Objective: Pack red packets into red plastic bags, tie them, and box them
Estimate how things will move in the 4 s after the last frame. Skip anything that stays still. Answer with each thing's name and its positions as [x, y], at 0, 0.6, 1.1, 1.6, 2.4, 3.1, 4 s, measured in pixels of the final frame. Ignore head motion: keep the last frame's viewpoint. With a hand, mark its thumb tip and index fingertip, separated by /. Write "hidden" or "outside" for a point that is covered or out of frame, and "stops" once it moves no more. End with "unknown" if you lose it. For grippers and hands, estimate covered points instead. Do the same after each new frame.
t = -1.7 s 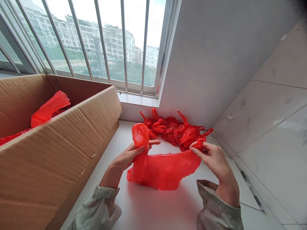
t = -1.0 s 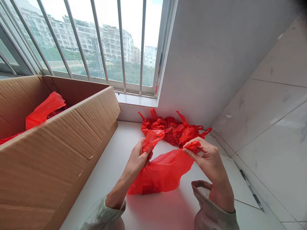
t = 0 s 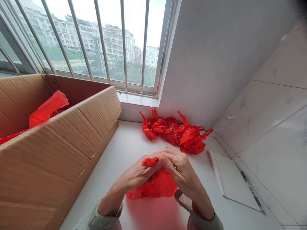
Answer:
red plastic bag: [153, 183] [155, 181] [147, 188] [158, 180] [157, 183] [154, 159] [149, 171]
left hand: [167, 163]/[158, 174] [156, 149]/[152, 172] [167, 177]/[168, 170] [155, 159]/[160, 166] [138, 162]/[144, 153] [132, 164]/[129, 167] [146, 167]/[147, 163]
right hand: [160, 157]/[148, 165] [171, 148]/[171, 150] [163, 186]/[162, 196] [161, 151]/[153, 152] [173, 156]/[170, 160] [180, 147]/[182, 154] [157, 158]/[149, 152]

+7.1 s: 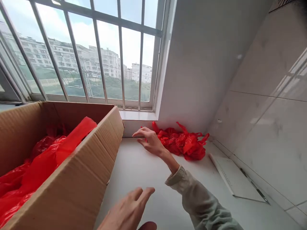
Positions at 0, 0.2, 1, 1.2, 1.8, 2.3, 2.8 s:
red plastic bag: [162, 135] [162, 135] [167, 178] [173, 184] [170, 176] [172, 182] [171, 176]
right hand: [140, 139]/[134, 137] [160, 148]/[156, 145] [187, 169]/[180, 172] [182, 183]/[178, 181] [192, 170]/[185, 169] [191, 184]/[187, 174] [194, 162]/[196, 165]

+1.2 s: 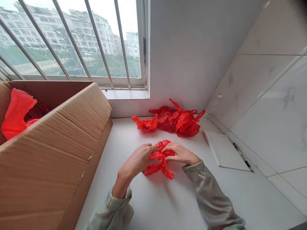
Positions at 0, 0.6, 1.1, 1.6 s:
red plastic bag: [158, 158] [156, 152] [156, 156] [155, 152]
left hand: [158, 158]/[156, 159] [140, 143]/[140, 146] [140, 148]/[145, 139] [140, 147]/[138, 152]
right hand: [166, 158]/[162, 156] [176, 147]/[170, 146] [172, 158]/[169, 150] [177, 140]/[179, 142]

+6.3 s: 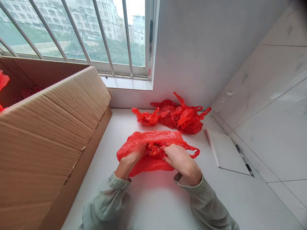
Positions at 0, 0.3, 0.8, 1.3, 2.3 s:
right hand: [166, 155]/[164, 155] [164, 155]/[164, 155] [158, 142]/[158, 149] [163, 143]/[171, 150] [164, 143]/[170, 150]

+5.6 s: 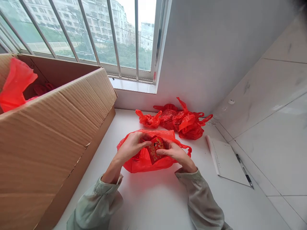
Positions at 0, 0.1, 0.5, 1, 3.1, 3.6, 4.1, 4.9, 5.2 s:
red packet with gold cartoon print: [156, 149] [154, 149] [145, 154] [143, 156] [145, 147] [145, 153] [140, 162] stops
small red packet with white label: hidden hidden hidden hidden [160, 142] [157, 145] [154, 148] stops
right hand: [154, 152]/[150, 140] [156, 151]/[151, 141] [153, 155]/[149, 143] [152, 157]/[148, 146] [161, 137]/[158, 138] unknown

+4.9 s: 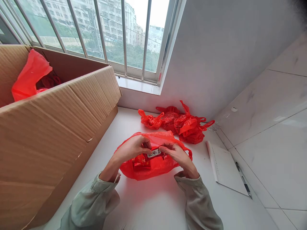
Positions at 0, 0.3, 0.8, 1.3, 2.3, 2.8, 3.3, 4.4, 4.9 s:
small red packet with white label: [154, 153] [155, 152] [156, 150] [158, 147] [155, 159] [153, 160] stops
small dark red packet: hidden hidden hidden [165, 155] hidden hidden [162, 152] [161, 149] [165, 148]
left hand: [153, 152]/[149, 155] [154, 149]/[150, 152] [154, 146]/[151, 151] [156, 144]/[153, 149] [151, 152]/[156, 156] [154, 160]/[152, 163] [158, 155]/[154, 156] [160, 155]/[157, 153] [148, 152]/[151, 153]
right hand: [158, 148]/[160, 153] [160, 145]/[161, 152] [161, 145]/[162, 151] [161, 144]/[162, 146] unknown

